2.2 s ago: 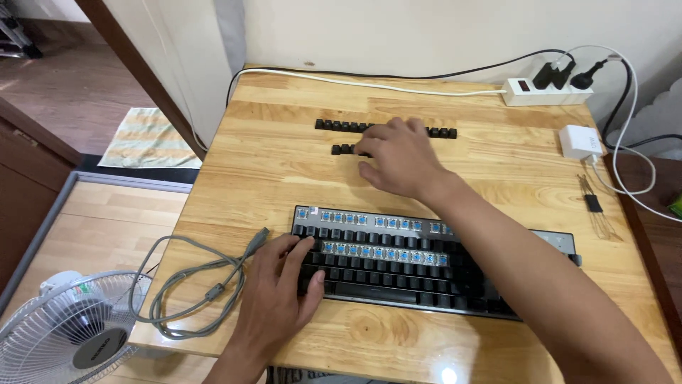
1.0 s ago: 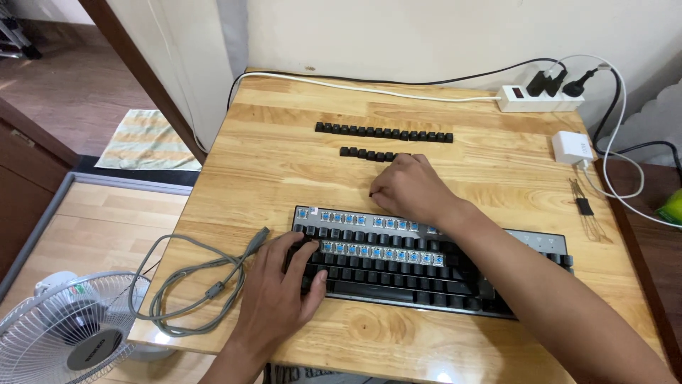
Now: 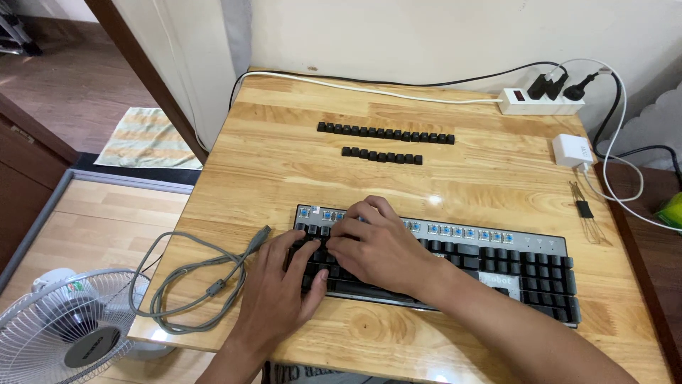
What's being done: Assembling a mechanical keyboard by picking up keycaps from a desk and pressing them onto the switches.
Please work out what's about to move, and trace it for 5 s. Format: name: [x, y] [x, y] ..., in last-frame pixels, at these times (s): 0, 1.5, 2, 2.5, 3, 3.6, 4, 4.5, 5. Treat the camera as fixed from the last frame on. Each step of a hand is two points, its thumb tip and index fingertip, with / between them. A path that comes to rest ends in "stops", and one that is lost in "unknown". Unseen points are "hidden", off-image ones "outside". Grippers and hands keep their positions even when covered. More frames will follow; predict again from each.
black keycap: [418, 159] [418, 159] [418, 159] [418, 159] [418, 159] [418, 159] [418, 159] [418, 160] [428, 182]
left hand: [323, 269]/[316, 242] [329, 274]/[321, 238] [334, 276]/[333, 248] [329, 276]/[326, 239] [331, 274]/[330, 245] stops
right hand: [328, 250]/[328, 248] [380, 241]/[372, 219] [384, 239]/[376, 224] [383, 240]/[376, 225] [382, 241]/[376, 226] [381, 241]/[374, 227] [411, 192]/[411, 174] [427, 166]/[422, 160] [435, 183]/[432, 186]

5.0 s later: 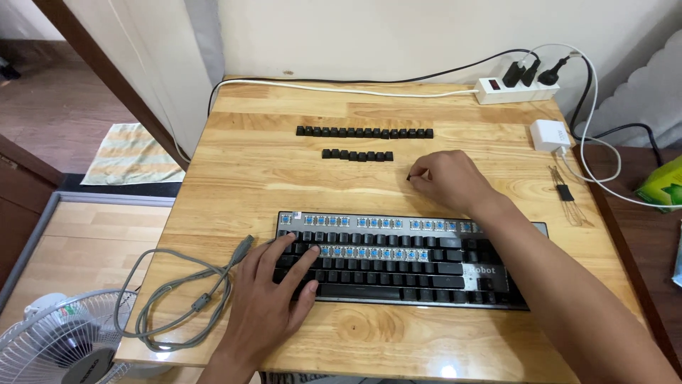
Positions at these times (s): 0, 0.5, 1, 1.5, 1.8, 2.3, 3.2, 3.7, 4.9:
black keycap: [409, 177] [425, 225] [425, 252] [421, 255] hidden hidden hidden hidden hidden
right hand: [417, 178]/[414, 181] [432, 234]/[431, 233] [431, 261]/[426, 253] [425, 269]/[424, 257] [418, 273]/[422, 256] [419, 271]/[423, 259] [420, 275]/[427, 257] [426, 271]/[432, 254] [426, 273]/[431, 253]

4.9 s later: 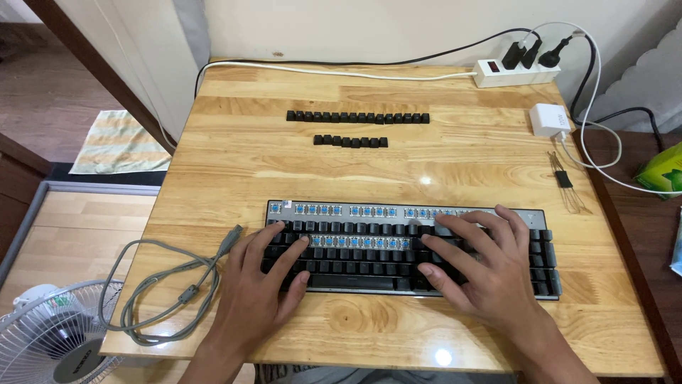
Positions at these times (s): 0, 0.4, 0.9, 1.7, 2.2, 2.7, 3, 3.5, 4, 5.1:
black keycap: [384, 142] [384, 142] [384, 142] [404, 161] [430, 179] [419, 229] [412, 240] [404, 242] stops
right hand: [421, 263]/[425, 242] [413, 269]/[419, 247] [428, 184]/[426, 177] [410, 164]/[414, 168] [438, 186]/[436, 183] [425, 232]/[426, 227] [417, 242]/[415, 238] [406, 248]/[407, 243] [403, 249]/[406, 247] [394, 261]/[404, 245]

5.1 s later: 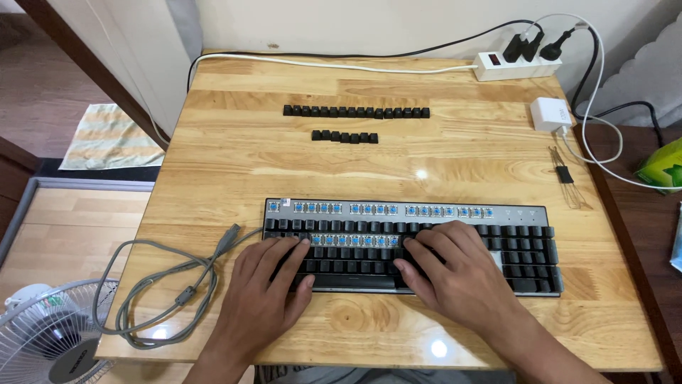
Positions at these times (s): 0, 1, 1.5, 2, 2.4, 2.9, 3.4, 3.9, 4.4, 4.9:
right hand: [396, 261]/[406, 244] [418, 246]/[421, 243] [399, 256]/[408, 242] [397, 256]/[409, 244] [415, 239]/[423, 235] [402, 251]/[410, 242] [404, 247]/[413, 241] [417, 227]/[417, 220] [384, 167]/[386, 145] [375, 140]/[375, 142]

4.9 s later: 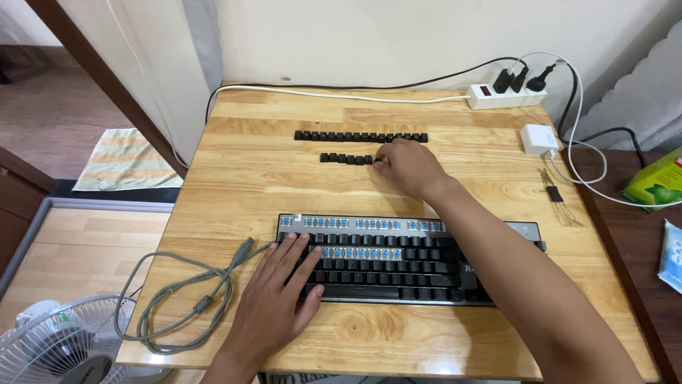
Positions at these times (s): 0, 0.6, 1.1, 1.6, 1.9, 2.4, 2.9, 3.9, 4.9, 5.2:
black keycap: [377, 160] [397, 246] stops
left hand: [321, 287]/[321, 250] [321, 285]/[322, 249] [321, 286]/[321, 249] [322, 286]/[321, 248] [321, 286]/[322, 249] [321, 286]/[321, 249] [321, 286]/[322, 249] [321, 286]/[323, 248] [321, 167]/[321, 140] [319, 158]/[320, 141]
right hand: [378, 161]/[379, 163] [399, 251]/[393, 233] [397, 255]/[396, 244] [399, 257]/[397, 254] [396, 262]/[396, 252] [394, 264]/[397, 257] [404, 260]/[400, 252] [401, 262]/[399, 254] [411, 255]/[410, 233] [417, 247]/[418, 214]

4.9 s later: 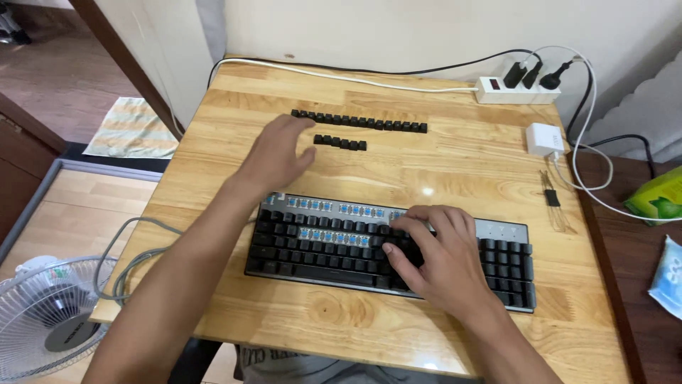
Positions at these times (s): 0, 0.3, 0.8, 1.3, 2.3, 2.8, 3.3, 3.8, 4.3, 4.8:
black keycap: [319, 139] [319, 140] [309, 146] [305, 234] [307, 234] [308, 233] hidden hidden hidden hidden
left hand: [312, 150]/[315, 123] [313, 142]/[317, 124] [305, 151]/[306, 144] [297, 237]/[306, 233] [306, 242]/[308, 234] [304, 246]/[307, 233] [313, 258]/[308, 235] [315, 259]/[308, 237] [316, 256]/[308, 238] [311, 249]/[306, 237]
right hand: [389, 247]/[390, 224] [396, 239]/[401, 205] [396, 237]/[403, 207] [394, 241]/[399, 211] [396, 241]/[399, 214] stops

